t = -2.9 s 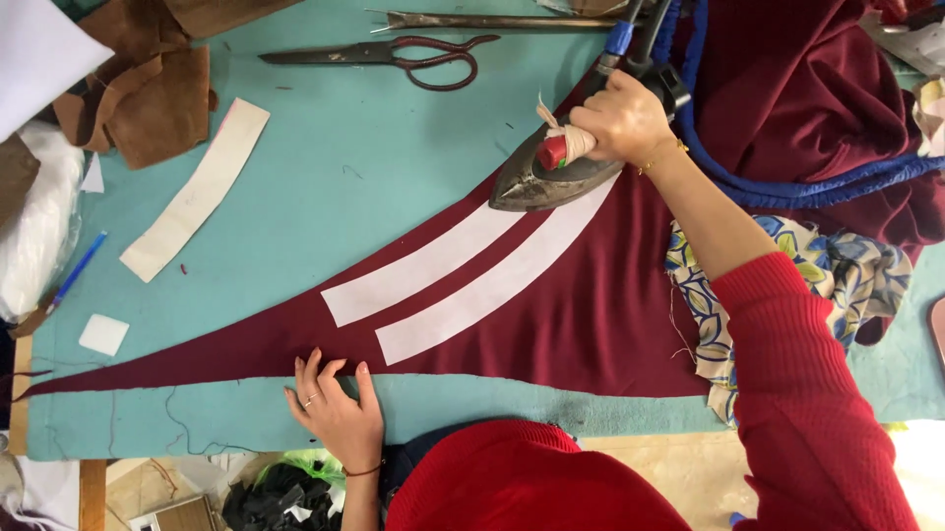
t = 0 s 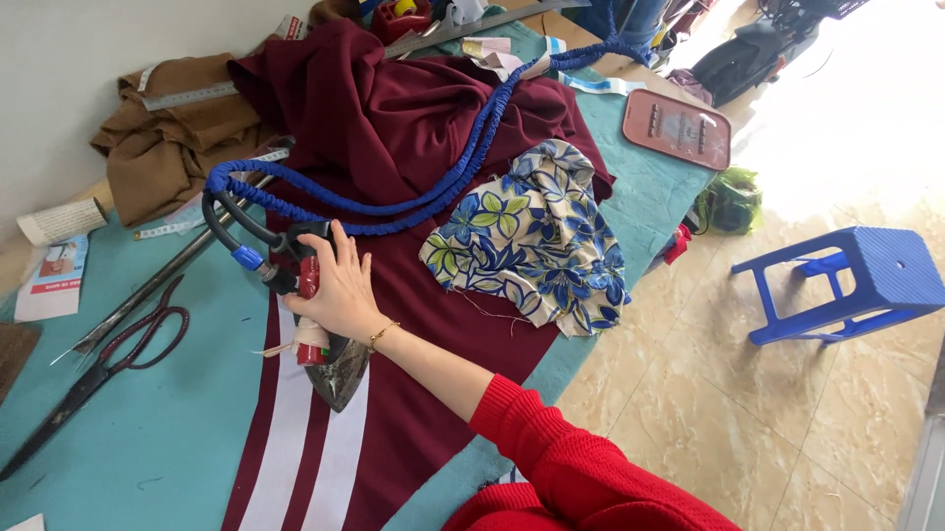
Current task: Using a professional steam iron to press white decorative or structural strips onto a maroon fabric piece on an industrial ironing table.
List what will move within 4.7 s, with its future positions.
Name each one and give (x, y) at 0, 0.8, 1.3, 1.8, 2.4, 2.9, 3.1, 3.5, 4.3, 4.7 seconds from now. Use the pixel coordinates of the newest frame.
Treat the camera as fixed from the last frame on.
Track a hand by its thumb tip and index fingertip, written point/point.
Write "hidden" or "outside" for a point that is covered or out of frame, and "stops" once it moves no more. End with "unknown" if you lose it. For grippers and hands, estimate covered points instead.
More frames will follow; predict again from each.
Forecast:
steam iron with red handle and blue hose: (322, 313) (318, 317) (310, 328) (308, 328) (286, 324) (281, 436) (249, 515) outside (321, 514) (323, 517)
right hand: (285, 303)/(300, 236) (288, 300)/(318, 227) (287, 313)/(277, 291) (268, 340)/(299, 332) (228, 329)/(259, 323) (228, 460)/(262, 447) outside outside outside outside

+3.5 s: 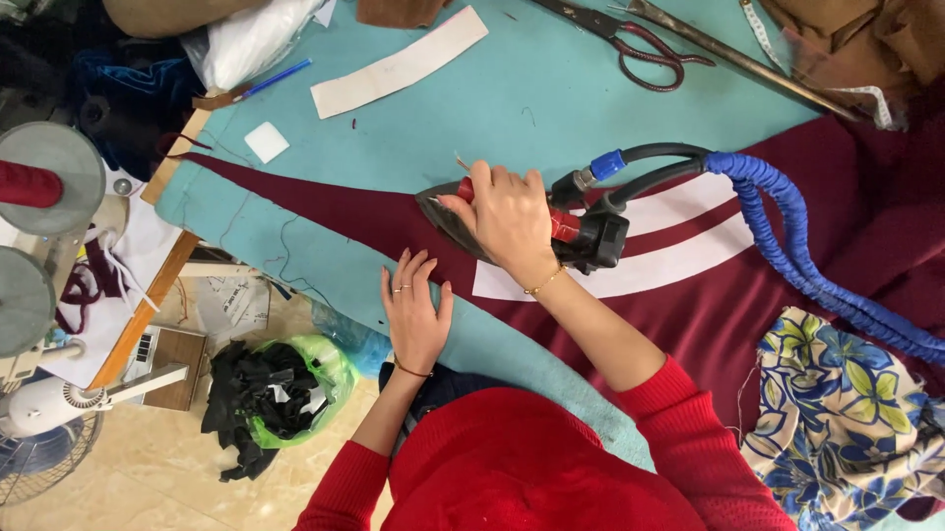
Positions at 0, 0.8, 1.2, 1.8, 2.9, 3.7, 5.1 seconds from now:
steam iron with red handle and blue hose: (520, 221) (567, 286) (567, 290) (567, 290) (570, 288) (703, 217) (765, 231)
right hand: (440, 202)/(484, 193) (538, 303)/(528, 268) (540, 283)/(541, 275) (538, 283)/(542, 276) (537, 285)/(532, 263) (660, 215)/(678, 208) (745, 219)/(751, 218)

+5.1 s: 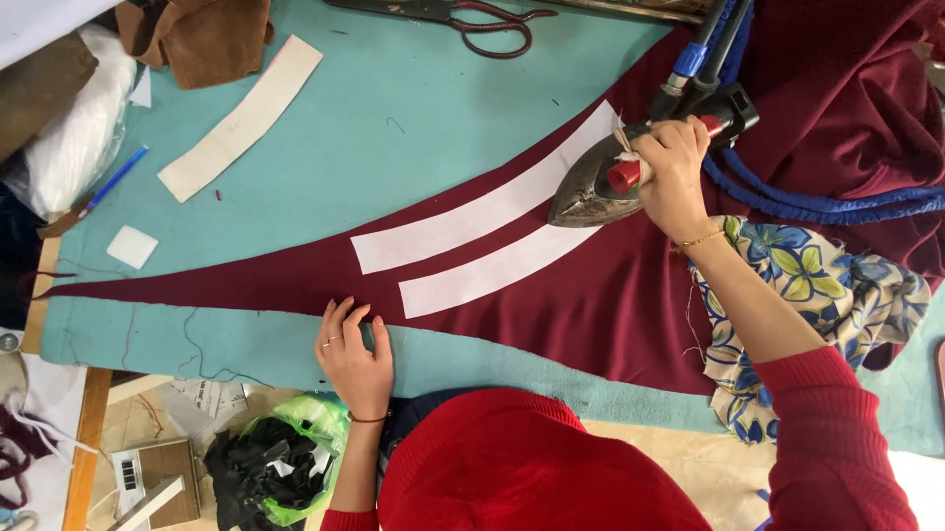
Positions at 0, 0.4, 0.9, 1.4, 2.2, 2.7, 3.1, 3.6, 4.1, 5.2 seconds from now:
steam iron with red handle and blue hose: (650, 162) (642, 184) (641, 169) (634, 125) (640, 149) (644, 156) stops
right hand: (629, 157)/(633, 155) (616, 194)/(628, 192) (614, 172)/(626, 169) (626, 106)/(620, 117) (628, 149)/(634, 155) (618, 163)/(631, 158) (615, 162)/(631, 157) (636, 152)/(632, 153) (626, 151)/(634, 151) (626, 154)/(634, 152)

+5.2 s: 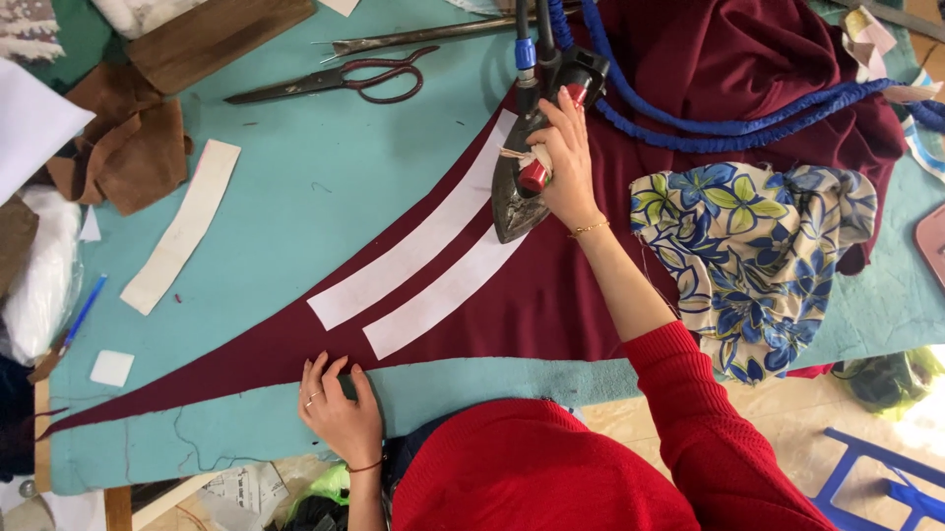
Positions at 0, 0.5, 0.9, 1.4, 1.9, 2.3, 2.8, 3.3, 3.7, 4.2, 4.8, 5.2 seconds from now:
steam iron with red handle and blue hose: (543, 150) (545, 149) (544, 148) (541, 150) (542, 149) (541, 149) (541, 149) (541, 149) (534, 161) (389, 277) (359, 291) (361, 292)
left hand: (351, 366)/(345, 360) (345, 374)/(345, 362) (344, 374)/(345, 363) (345, 374)/(344, 363) (339, 378)/(346, 368) (344, 373)/(346, 368) (343, 373)/(347, 367) (339, 379)/(354, 369) (350, 368)/(349, 366) (347, 374)/(349, 371) stops
right hand: (526, 149)/(530, 145) (526, 148)/(529, 144) (523, 150)/(528, 144) (524, 150)/(529, 144) (527, 149)/(529, 144) (520, 150)/(528, 144) (527, 147)/(529, 143) (523, 149)/(529, 144) (516, 173)/(509, 156) (357, 274)/(353, 280) (323, 288)/(322, 290) (324, 290)/(319, 285)

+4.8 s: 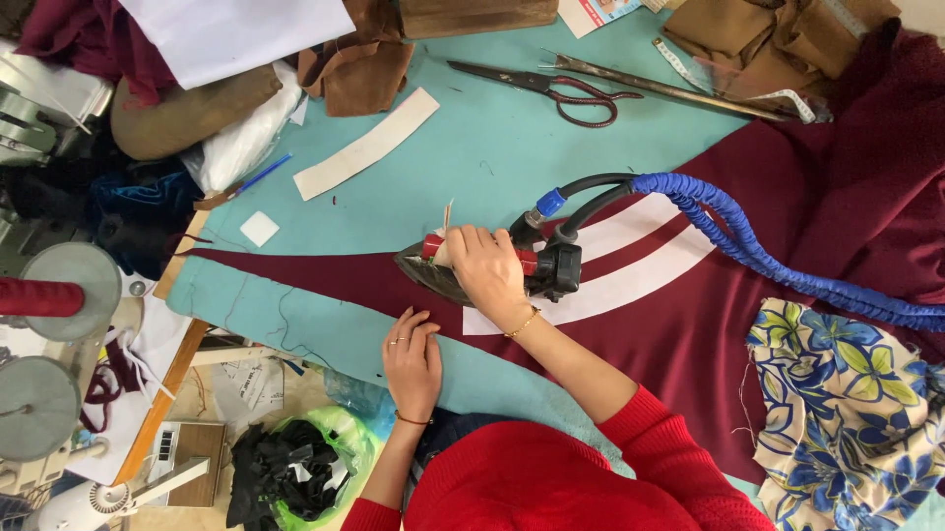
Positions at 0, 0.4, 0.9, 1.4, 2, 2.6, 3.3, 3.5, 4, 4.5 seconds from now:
steam iron with red handle and blue hose: (490, 265) (489, 267) (489, 267) (489, 267) (487, 267) (488, 267) (489, 270) (490, 268) (558, 297) (574, 302)
left hand: (428, 332)/(438, 332) (433, 332)/(437, 331) (433, 335)/(436, 338) (432, 332)/(435, 332) (433, 333)/(436, 332) (431, 335)/(433, 341) (435, 335)/(434, 340) (436, 331)/(433, 334) (434, 330)/(429, 321) (435, 330)/(426, 316)
right hand: (462, 248)/(462, 249) (460, 249)/(459, 244) (462, 252)/(461, 244) (462, 254)/(460, 245) (461, 257)/(461, 246) (462, 263)/(462, 247) (461, 279)/(464, 247) (460, 278)/(463, 245) (545, 314)/(531, 286) (558, 315)/(554, 296)

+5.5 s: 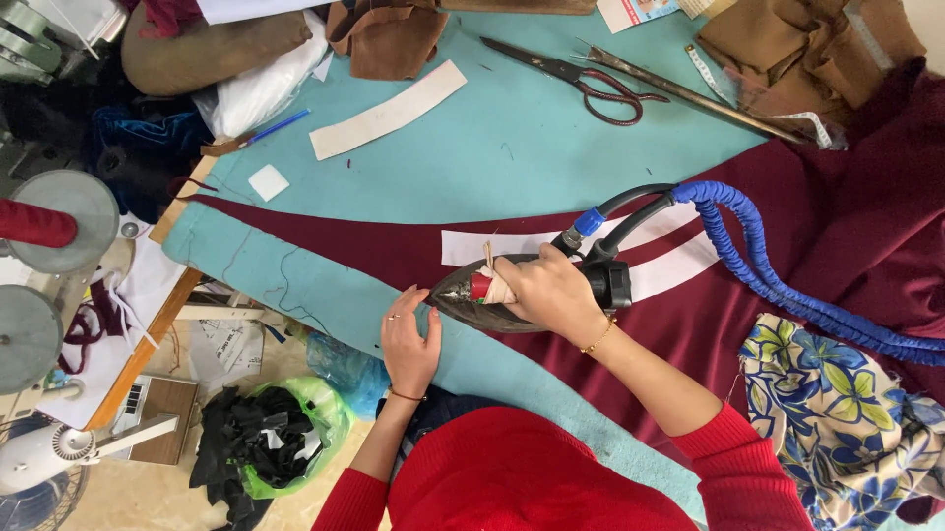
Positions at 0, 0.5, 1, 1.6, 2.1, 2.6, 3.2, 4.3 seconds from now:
steam iron with red handle and blue hose: (529, 289) (529, 290) (528, 290) (530, 291) (529, 291) (555, 295) (517, 235) (520, 245)
right hand: (507, 292)/(506, 278) (505, 291)/(504, 277) (506, 292)/(503, 275) (507, 292)/(506, 277) (507, 294)/(509, 278) (537, 295)/(538, 282) (499, 230)/(490, 203) (498, 249)/(490, 221)

